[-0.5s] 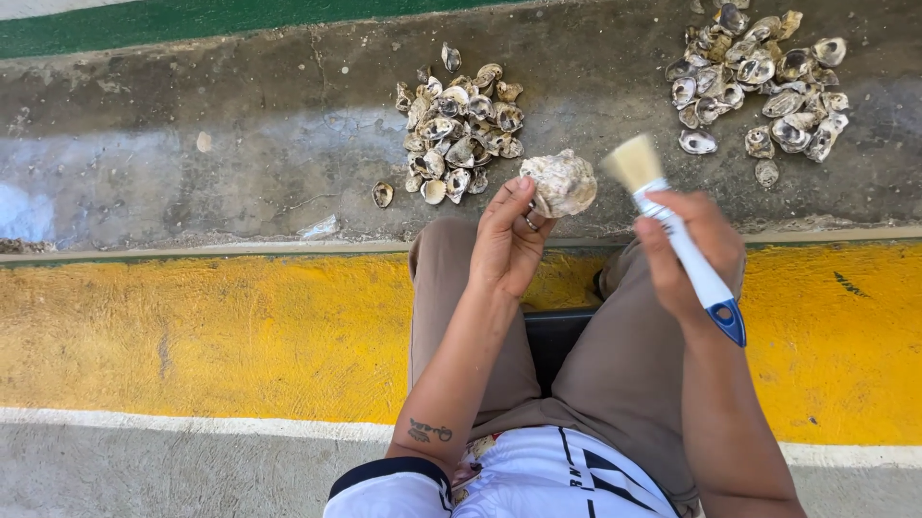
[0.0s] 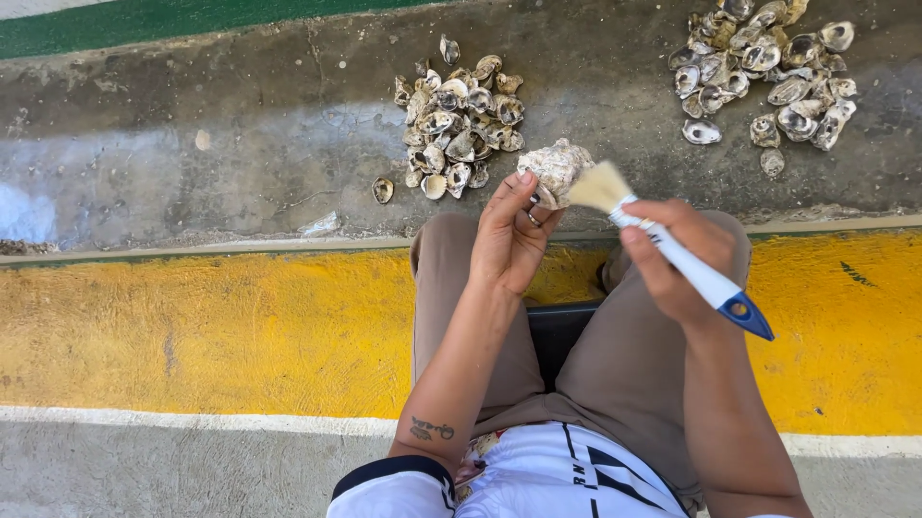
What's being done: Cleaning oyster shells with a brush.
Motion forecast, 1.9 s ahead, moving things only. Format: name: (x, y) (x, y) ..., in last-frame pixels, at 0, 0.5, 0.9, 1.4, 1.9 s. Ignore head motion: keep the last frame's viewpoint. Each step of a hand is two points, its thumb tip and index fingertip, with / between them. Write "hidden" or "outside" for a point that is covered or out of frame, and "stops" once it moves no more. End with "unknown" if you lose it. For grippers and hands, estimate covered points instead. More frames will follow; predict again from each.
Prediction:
rough pale oyster shell: (555, 171) (576, 168) (574, 167) (567, 154) (578, 169)
white paintbrush with blue handle tip: (670, 250) (638, 275) (636, 282) (647, 292) (640, 308)
left hand: (524, 177)/(528, 177) (542, 185)/(548, 171) (568, 193)/(559, 166) (558, 186)/(549, 159) (576, 199)/(563, 169)
right hand: (625, 224)/(631, 211) (590, 241)/(604, 228) (600, 244)/(599, 240) (607, 256)/(600, 251) (600, 271)/(591, 267)

